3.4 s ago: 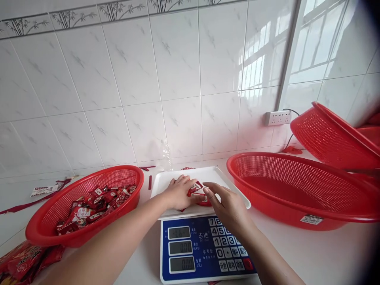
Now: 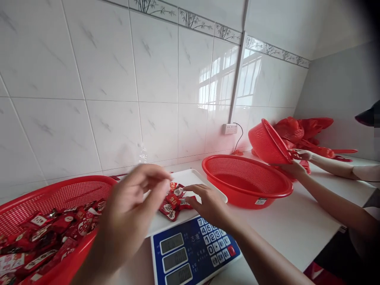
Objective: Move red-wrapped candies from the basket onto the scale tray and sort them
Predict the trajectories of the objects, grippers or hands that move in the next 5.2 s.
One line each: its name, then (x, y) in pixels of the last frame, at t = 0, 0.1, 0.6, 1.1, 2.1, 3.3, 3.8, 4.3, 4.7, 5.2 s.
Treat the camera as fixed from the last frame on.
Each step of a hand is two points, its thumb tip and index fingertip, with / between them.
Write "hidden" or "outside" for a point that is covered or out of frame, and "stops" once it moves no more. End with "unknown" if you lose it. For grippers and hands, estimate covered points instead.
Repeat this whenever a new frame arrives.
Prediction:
bunch of red-wrapped candies: (175, 200) (177, 201) (174, 197) (173, 198) (166, 198) (166, 174) (201, 179) (235, 183) stops
left hand: (157, 196)/(162, 188) (175, 190)/(182, 186) (170, 210)/(175, 211) (169, 213)/(172, 200) (166, 208)/(164, 203) (157, 177)/(162, 171) (165, 182)/(168, 176) (183, 210)/(187, 201) unknown
right hand: (186, 197)/(180, 191) (184, 203)/(178, 197) (207, 182)/(199, 177) (190, 197)/(182, 184) (196, 171)/(196, 165) (172, 190)/(171, 182) (218, 175)/(218, 169) (178, 199)/(173, 187) (181, 205)/(174, 196) (184, 203)/(178, 198)

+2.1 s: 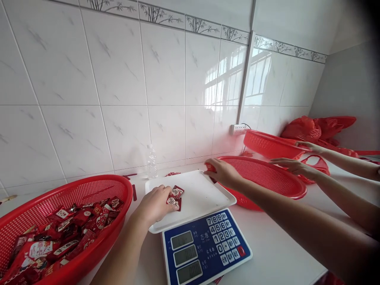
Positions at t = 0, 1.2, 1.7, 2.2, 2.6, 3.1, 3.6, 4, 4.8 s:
bunch of red-wrapped candies: (175, 197) (174, 174) (209, 180) (245, 185) stops
left hand: (177, 206)/(174, 201) (168, 176)/(172, 171) (176, 181)/(178, 176) (193, 208)/(196, 200) unknown
right hand: (204, 171)/(205, 166) (181, 189)/(180, 181) (227, 176)/(226, 170) (187, 198)/(182, 186) (190, 204)/(184, 195) (194, 202)/(187, 197) (192, 204)/(186, 200) stops

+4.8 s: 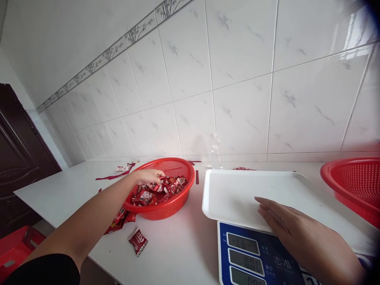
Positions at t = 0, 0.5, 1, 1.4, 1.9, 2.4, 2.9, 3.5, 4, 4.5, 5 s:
square red candy with white label: (154, 184) (194, 163) (239, 192) (239, 195) (242, 189) (243, 192) (244, 195) stops
long red and white candy packet: hidden (198, 173) (252, 203) (260, 205) (259, 207) (268, 203) (269, 205) (275, 210) stops
left hand: (165, 183)/(166, 182) (192, 169)/(196, 163) (242, 197)/(247, 180) (248, 205)/(256, 201) (240, 191)/(248, 185) (239, 196)/(249, 194) (227, 186)/(233, 182) (161, 203)/(161, 199) (165, 203)/(164, 203) (167, 198)/(165, 201) (162, 206)/(162, 207)
right hand: (263, 209)/(256, 202) (265, 208)/(255, 198) (258, 210)/(249, 198) (262, 211)/(261, 219) (262, 210)/(265, 219) (289, 212)/(266, 208) (276, 206)/(260, 199) (266, 208)/(257, 198) (267, 208)/(259, 200) (270, 209)/(260, 201) (271, 208)/(261, 201)

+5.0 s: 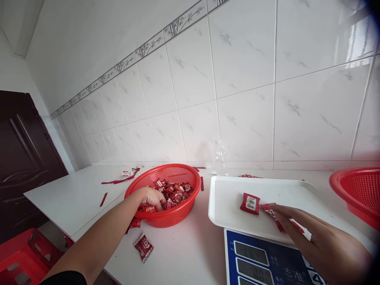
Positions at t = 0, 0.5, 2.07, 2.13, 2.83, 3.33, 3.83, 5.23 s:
long red and white candy packet: (284, 219) (283, 218) (280, 214) (281, 215) (286, 220) (286, 220) (286, 220) (274, 216)
dark red candy packet: hidden hidden (257, 192) (268, 201) stops
small orange-red candy: hidden (161, 191) (258, 179) (259, 179) (192, 171) hidden hidden hidden
red candy packet with patterned band: hidden hidden hidden hidden hidden hidden (173, 187) (259, 214)
left hand: (168, 211)/(167, 213) (168, 185)/(167, 186) (258, 178)/(254, 177) (258, 177)/(255, 177) (194, 170)/(194, 171) (180, 200)/(180, 195) (176, 190)/(175, 185) (266, 207)/(261, 190)
right hand: (279, 216)/(269, 210) (276, 217)/(267, 209) (292, 208)/(276, 202) (291, 208)/(275, 201) (283, 210)/(273, 203) (277, 212)/(270, 206) (278, 214)/(271, 207) (282, 219)/(268, 208)

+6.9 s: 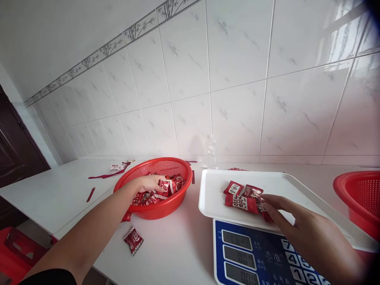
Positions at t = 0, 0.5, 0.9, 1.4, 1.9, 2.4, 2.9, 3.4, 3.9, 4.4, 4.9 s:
long red and white candy packet: (264, 209) (264, 209) (264, 209) (264, 209) (264, 209) (265, 209) (268, 208) (271, 207) (266, 199) (266, 199) (269, 203)
small orange-red candy: hidden hidden hidden (208, 187) (213, 189) (194, 211) (192, 209) (201, 208) (214, 218) (208, 216) (205, 214)
red and white KitKat-style candy: (166, 187) (162, 179) (164, 178) (221, 179) (246, 192) stops
left hand: (168, 196)/(170, 187) (165, 185)/(164, 176) (168, 180)/(164, 178) (226, 178)/(217, 177) (226, 177)/(218, 175) (198, 197)/(200, 203) (194, 194)/(199, 204) (206, 207)/(204, 201) (212, 214)/(213, 218) (213, 217)/(218, 223) (208, 209)/(213, 221)
right hand: (264, 205)/(261, 202) (265, 205)/(261, 202) (266, 204)/(259, 200) (276, 197)/(265, 195) (277, 197)/(265, 195) (263, 196)/(253, 187) (244, 205)/(236, 192) (278, 215)/(269, 209) (235, 227)/(232, 225) (212, 224)/(216, 245) (268, 208)/(266, 204)

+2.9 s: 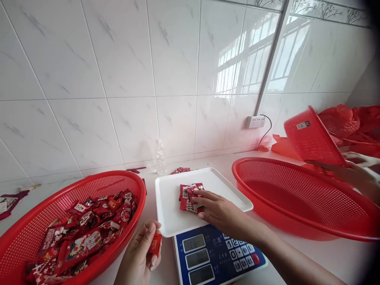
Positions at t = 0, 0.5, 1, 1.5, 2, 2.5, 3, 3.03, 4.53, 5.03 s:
long red and white candy packet: (211, 205) (214, 204) (214, 203) (214, 203) (215, 204) (245, 192) (285, 199) stops
small orange-red candy: (155, 244) (166, 239) (179, 244) (174, 245) (171, 245) (171, 243) (171, 243) (171, 243) hidden hidden
red candy packet with patterned band: (191, 206) (191, 206) (191, 206) (191, 206) (191, 206) (191, 206) (191, 206) (191, 206) (183, 199) hidden
red and white KitKat-style candy: (194, 194) (194, 194) (194, 194) (194, 194) (194, 194) (194, 194) (197, 194) (197, 194) (302, 211) (302, 211)
left hand: (155, 224)/(160, 229) (173, 239)/(166, 226) (178, 241)/(178, 242) (181, 247)/(184, 246) (175, 239)/(179, 247) (178, 236)/(179, 245) stops
right hand: (198, 212)/(190, 200) (219, 210)/(212, 205) (201, 246)/(195, 240) (180, 255)/(186, 275) (213, 206)/(210, 202) (246, 197)/(243, 196) (202, 200)/(197, 188) (198, 202)/(193, 188) (180, 209)/(172, 197) (202, 174)/(202, 178)

